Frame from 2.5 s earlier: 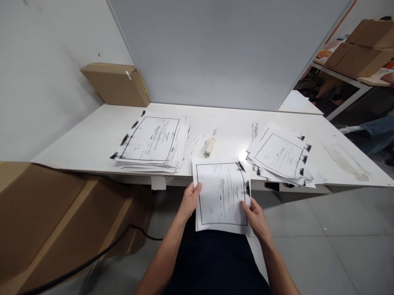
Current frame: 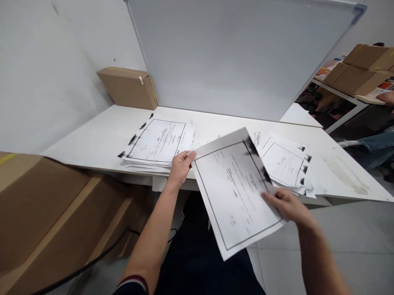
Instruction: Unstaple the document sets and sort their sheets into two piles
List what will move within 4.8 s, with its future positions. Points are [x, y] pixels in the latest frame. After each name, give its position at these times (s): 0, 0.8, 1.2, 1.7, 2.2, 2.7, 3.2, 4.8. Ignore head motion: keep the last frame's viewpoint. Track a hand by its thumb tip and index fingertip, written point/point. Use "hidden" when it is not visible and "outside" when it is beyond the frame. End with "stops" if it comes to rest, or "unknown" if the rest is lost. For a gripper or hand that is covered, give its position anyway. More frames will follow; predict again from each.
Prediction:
bordered certificate set with black smudges: [237, 191] [234, 204] [232, 205] [263, 183] [277, 160] stops
bordered certificate sheets with smudged edge: [157, 140] [157, 140] [157, 140] [157, 140] [157, 140] [157, 140] [184, 169] [233, 185]
left hand: [196, 153]/[196, 155] [204, 163]/[210, 152] [201, 166]/[211, 157] [201, 166]/[210, 154] [183, 171]/[184, 166] [171, 165]/[172, 163] [205, 196]/[209, 195] unknown
right hand: [263, 197]/[267, 205] [251, 216]/[246, 213] [250, 215]/[245, 212] [278, 199]/[277, 197] unknown

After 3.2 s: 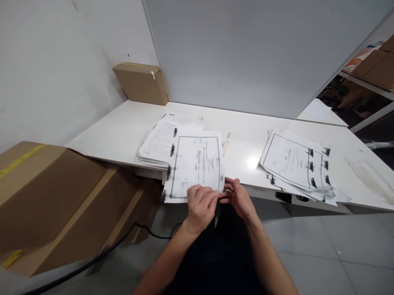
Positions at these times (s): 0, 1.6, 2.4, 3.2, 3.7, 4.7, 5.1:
bordered certificate sheets with smudged edge: [195, 167] [242, 185] [237, 187] [258, 188] [246, 191] [275, 170] hidden
certificate set with round seal: hidden hidden hidden [208, 182] [203, 193] [235, 180] [252, 137]
printed form sheets: [163, 135] hidden [176, 141] stops
right hand: [234, 180]/[223, 180] [259, 196]/[256, 194] [256, 198]/[252, 197] [275, 200]/[273, 198] [260, 200]/[256, 196] [260, 197]/[256, 189] [264, 157]/[263, 150]

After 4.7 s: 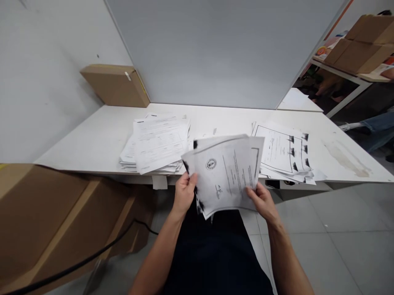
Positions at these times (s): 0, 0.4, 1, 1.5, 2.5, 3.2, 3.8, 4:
certificate set with round seal: [222, 175] [231, 130] [222, 132] [216, 130] [228, 149] [233, 197] [230, 196] [230, 196]
left hand: [197, 174]/[198, 171] [188, 132]/[184, 135] [185, 126]/[187, 123] [178, 135]/[170, 125] [189, 156]/[188, 155] [199, 155]/[203, 145] [199, 157]/[208, 148] [200, 155]/[204, 147]
right hand: [247, 187]/[244, 181] [246, 149]/[245, 142] [237, 152]/[235, 146] [253, 143]/[249, 142] [262, 147]/[262, 153] [249, 201]/[245, 202] [247, 200]/[242, 199] [247, 200]/[242, 199]

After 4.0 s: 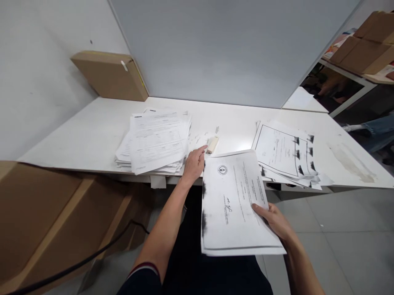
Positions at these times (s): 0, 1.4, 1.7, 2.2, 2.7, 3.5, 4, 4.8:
certificate set with round seal: [235, 202] [236, 199] [236, 200] [290, 166] [308, 163] stops
printed form sheets: [159, 142] [159, 142] [159, 142] [159, 142] [160, 141] [233, 182] [234, 183] hidden
text document with logo and green corner: hidden hidden hidden hidden hidden [153, 139] [188, 148] [240, 190]
left hand: [203, 155]/[207, 147] [206, 154]/[209, 144] [203, 155]/[210, 147] [206, 159]/[211, 148] [182, 157]/[181, 148] [169, 168]/[166, 159] [198, 181]/[205, 173] [209, 186]/[205, 187]
right hand: [252, 205]/[246, 203] [247, 206]/[242, 203] [247, 206]/[242, 202] [290, 180]/[289, 179] [314, 172]/[326, 168] [246, 187]/[241, 182] [244, 187]/[239, 184] [255, 199]/[252, 194]

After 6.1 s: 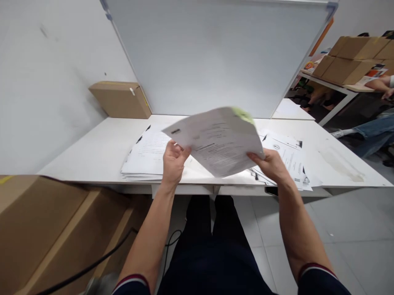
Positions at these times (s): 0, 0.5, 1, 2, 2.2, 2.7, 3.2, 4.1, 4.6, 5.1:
text document with logo and green corner: [219, 141] [221, 166] [244, 179] [226, 204] [226, 204] [283, 161] [286, 163] stops
text document with black edge smudges: [146, 153] [146, 153] [146, 153] [146, 153] [146, 153] [146, 153] [146, 153] [186, 174] [211, 195] [245, 189]
left hand: [191, 148]/[183, 137] [202, 170]/[202, 164] [196, 159]/[194, 159] [196, 166]/[208, 159] [197, 166]/[207, 160] [199, 172]/[203, 166] [173, 173]/[171, 167] [217, 214]/[217, 216] [186, 193]/[193, 194] [145, 193]/[147, 188]
right hand: [248, 155]/[244, 157] [249, 158]/[249, 165] [265, 175]/[262, 179] [243, 209]/[237, 208] [241, 208]/[236, 207] [294, 171]/[294, 171] [311, 172]/[330, 165] [216, 182]/[212, 183] [236, 204]/[234, 207] [268, 198]/[265, 195]

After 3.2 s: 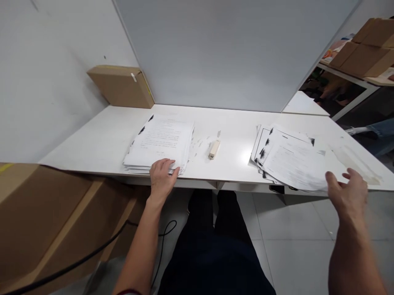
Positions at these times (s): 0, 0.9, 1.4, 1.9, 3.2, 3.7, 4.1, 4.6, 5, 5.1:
text document with black edge smudges: [159, 143] [200, 173] [219, 195] [253, 189] [233, 182] [230, 131] [226, 140] [238, 152] [236, 161] [233, 160]
left hand: [177, 167]/[175, 161] [223, 213]/[223, 215] [190, 188]/[197, 190] [149, 188]/[150, 182] [209, 182]/[213, 180] [204, 148]/[201, 137] [202, 146]/[198, 137] [197, 157]/[190, 145] [202, 161]/[203, 159] [200, 160]/[201, 158]
right hand: [326, 173]/[347, 167] [223, 179]/[218, 180] [242, 202]/[239, 205] [276, 198]/[272, 194] [255, 198]/[252, 190] [251, 157]/[251, 149] [244, 162]/[242, 155] [284, 147]/[275, 148] [263, 155]/[260, 154] [263, 154]/[259, 153]

